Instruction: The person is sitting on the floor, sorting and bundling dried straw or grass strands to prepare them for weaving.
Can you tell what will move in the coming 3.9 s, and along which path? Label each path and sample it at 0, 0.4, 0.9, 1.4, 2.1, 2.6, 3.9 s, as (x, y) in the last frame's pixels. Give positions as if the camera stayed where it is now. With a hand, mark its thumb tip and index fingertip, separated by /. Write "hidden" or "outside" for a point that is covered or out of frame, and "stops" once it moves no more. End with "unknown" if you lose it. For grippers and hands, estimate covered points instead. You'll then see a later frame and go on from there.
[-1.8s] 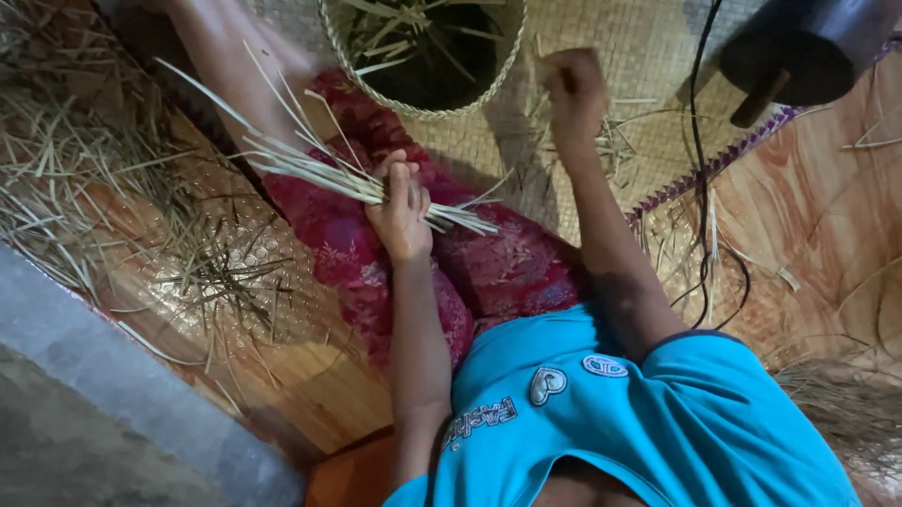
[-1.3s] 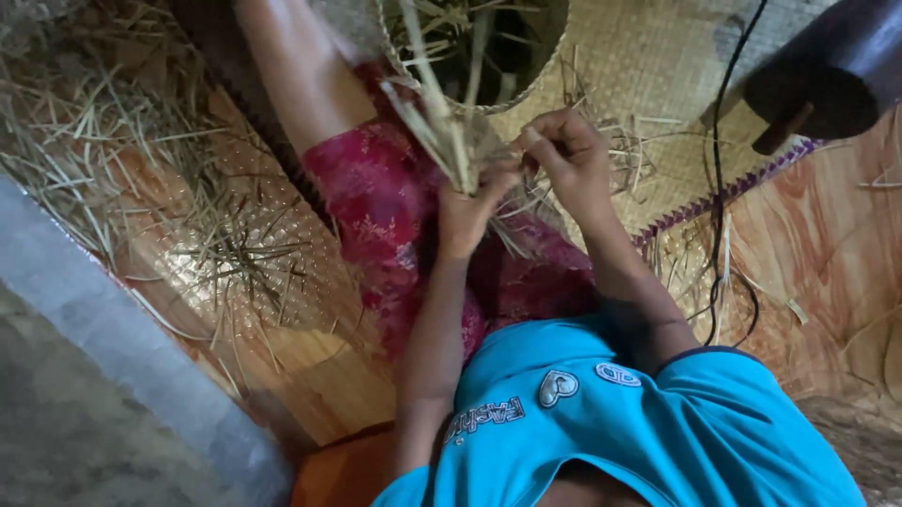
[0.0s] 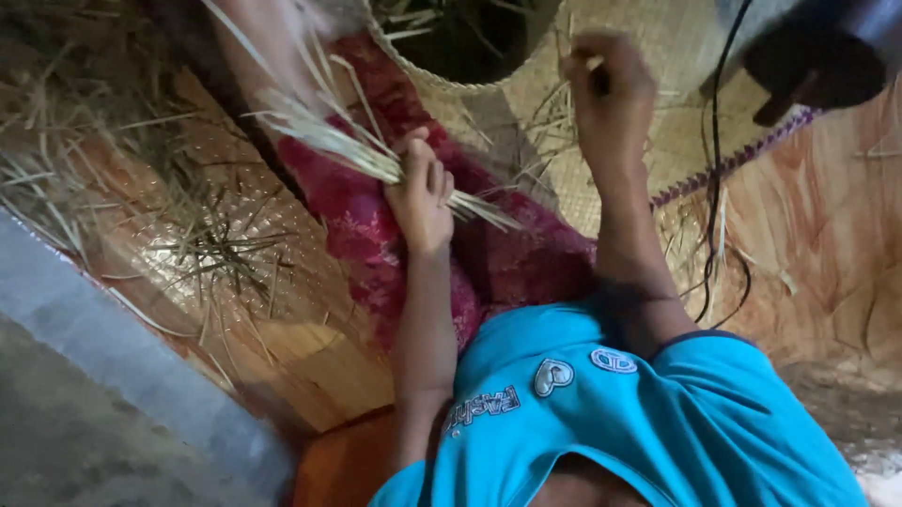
bundle of dried straw strands: (378, 165) (403, 164) (454, 158) (389, 164) (382, 172) (374, 174) (351, 211)
left hand: (416, 148)/(422, 133) (442, 150)/(453, 137) (516, 163)/(496, 151) (448, 148)/(434, 150) (433, 144)/(423, 140) (406, 155)/(412, 141) (367, 223)/(379, 193)
right hand: (567, 64)/(573, 41) (529, 138)/(529, 128) (516, 170)/(521, 162) (542, 141)/(538, 142) (531, 207)/(530, 209) (513, 31)/outside (541, 112)/(544, 95)

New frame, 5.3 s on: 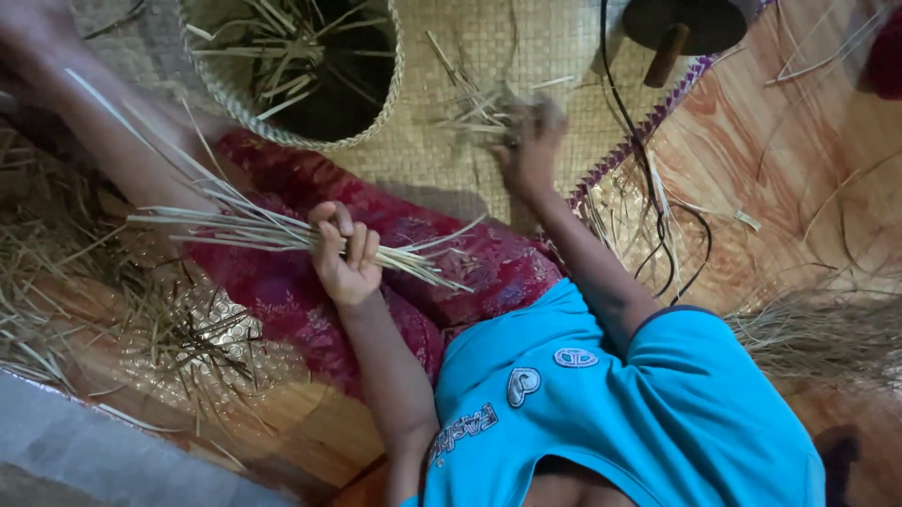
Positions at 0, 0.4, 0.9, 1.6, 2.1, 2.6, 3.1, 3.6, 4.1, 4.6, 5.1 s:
bundle of dried straw strands: (299, 235) (292, 231) (286, 228) (316, 213) (294, 246) (224, 303) (269, 272) (243, 290) (281, 265) (316, 227) (292, 238)
left hand: (321, 227)/(328, 206) (312, 224)/(318, 200) (308, 217)/(310, 194) (381, 206)/(382, 194) (345, 211)/(340, 231) (237, 262)/(232, 263) (289, 221)/(277, 223) (245, 246)/(249, 239) (303, 219)/(303, 220) (348, 196)/(346, 200) (314, 210)/(315, 209)
right hand: (481, 144)/(518, 97) (533, 82)/(542, 64) (527, 74)/(537, 76) (477, 84)/(480, 85) (393, 198)/(376, 187) (326, 64)/(315, 27) (341, 232)/(338, 233) (397, 212)/(389, 210) (425, 159)/(418, 159) (388, 192)/(384, 186) (471, 93)/(465, 90)

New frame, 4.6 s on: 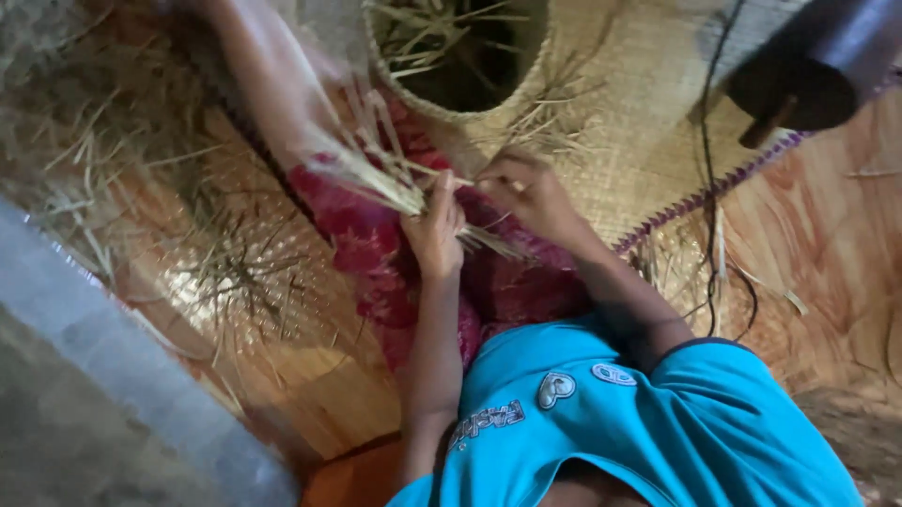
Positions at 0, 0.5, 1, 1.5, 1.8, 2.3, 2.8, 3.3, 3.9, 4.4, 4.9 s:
bundle of dried straw strands: (406, 197) (380, 201) (408, 189) (397, 187) (398, 189) (410, 181) (446, 187) (403, 194) (390, 195) (397, 190) (393, 187)
left hand: (445, 177)/(441, 180) (407, 181)/(408, 180) (432, 179)/(436, 174) (419, 177)/(425, 171) (420, 178)/(424, 170) (443, 179)/(453, 172) (491, 187)/(481, 175) (442, 174)/(439, 175) (419, 178)/(423, 164) stops
right hand: (483, 184)/(480, 177) (571, 119)/(566, 114) (574, 90)/(584, 87) (543, 66)/(546, 68) (522, 105)/(519, 101) (511, 107)/(506, 96) (517, 160)/(518, 161) (516, 139)/(521, 143) (564, 48)/(565, 44) (536, 86)/(536, 79) (546, 80)/(548, 80)

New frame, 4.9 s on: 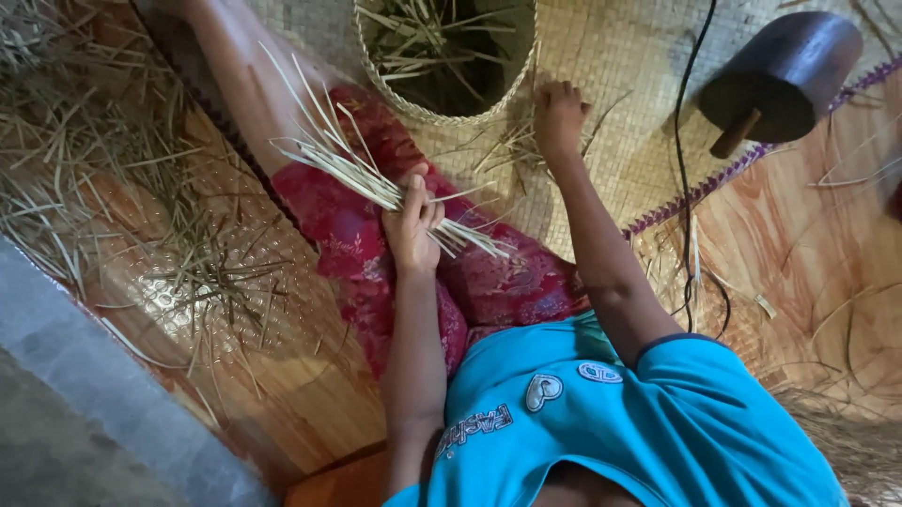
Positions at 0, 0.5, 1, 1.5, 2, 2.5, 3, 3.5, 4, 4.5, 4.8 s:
bundle of dried straw strands: (388, 194) (384, 195) (389, 190) (382, 194) (382, 195) (386, 201) (390, 197) (394, 201) (420, 199) (425, 188) (373, 209)
single pale straw strand: hidden hidden (551, 56) (551, 56) (551, 56) (551, 56) (551, 56) (551, 56) (574, 63) (480, 184) (444, 184)
left hand: (415, 181)/(422, 168) (413, 183)/(417, 174) (420, 183)/(426, 177) (413, 183)/(420, 172) (415, 185)/(420, 174) (415, 189)/(421, 177) (418, 190)/(424, 182) (429, 197)/(428, 190) (453, 195)/(458, 183) (485, 187)/(467, 179) (422, 179)/(419, 175)
right hand: (538, 93)/(540, 94) (558, 54)/(562, 51) (527, 97)/(531, 93) (521, 98)/(519, 93) (519, 103)/(522, 97) (548, 74)/(550, 71) (471, 28)/(479, 3) (554, 71)/(565, 69) (580, 81)/(581, 83) (516, 192)/(509, 167) (587, 122)/(587, 120)

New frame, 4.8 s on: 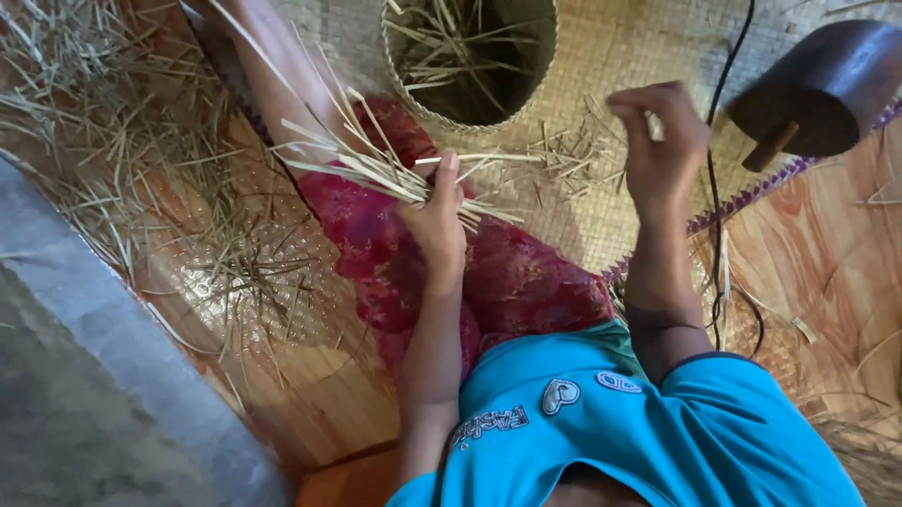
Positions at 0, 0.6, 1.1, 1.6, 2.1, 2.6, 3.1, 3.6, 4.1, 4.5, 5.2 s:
bundle of dried straw strands: (406, 184) (412, 119) (393, 170) (424, 176) (471, 181) (434, 182) (429, 176) (443, 184) (410, 187) (415, 184) (419, 186)
left hand: (454, 157)/(451, 154) (456, 98)/(445, 83) (420, 165)/(450, 160) (457, 168)/(478, 164) (528, 179)/(512, 165) (480, 166)/(474, 159) (474, 157)/(468, 161) (492, 170)/(481, 161) (440, 169)/(445, 158) (444, 169)/(448, 157) (447, 170)/(453, 158)
right hand: (618, 106)/(618, 104) (619, 98)/(626, 83) (536, 159)/(541, 153) (556, 164)/(564, 162) (546, 189)/(547, 177) (600, 157)/(603, 137) (553, 196)/(545, 196) (555, 166)/(554, 166) (586, 67)/(597, 59) (541, 170)/(542, 158) (601, 155)/(606, 144)

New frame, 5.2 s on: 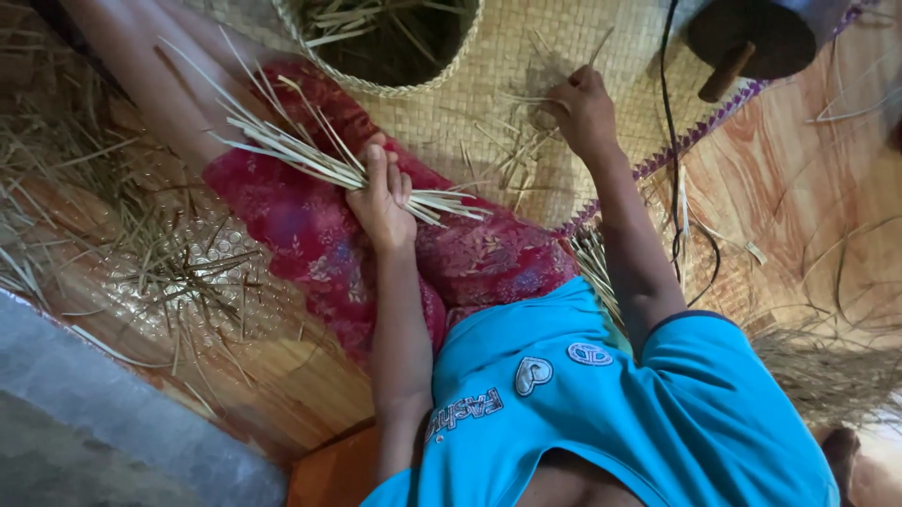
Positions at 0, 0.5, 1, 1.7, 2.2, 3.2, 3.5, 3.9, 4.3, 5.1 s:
bundle of dried straw strands: (345, 175) (366, 173) (410, 153) (312, 168) (311, 157) (304, 168) (328, 162) (295, 179) (264, 192) (303, 169)
left hand: (374, 152)/(378, 137) (410, 149)/(397, 143) (459, 150)/(448, 148) (357, 139)/(351, 132) (362, 127)/(355, 122) (348, 142)/(341, 125) (380, 141)/(369, 133) (329, 138)/(318, 135) (273, 164)/(284, 144) (303, 148)/(335, 127)
right hand: (545, 105)/(548, 93) (522, 108)/(525, 105) (480, 163)/(476, 155) outside (416, 140)/(420, 140) (429, 66)/(435, 31) (424, 160)/(409, 144) (468, 141)/(454, 133) outside (497, 140)/(506, 131)

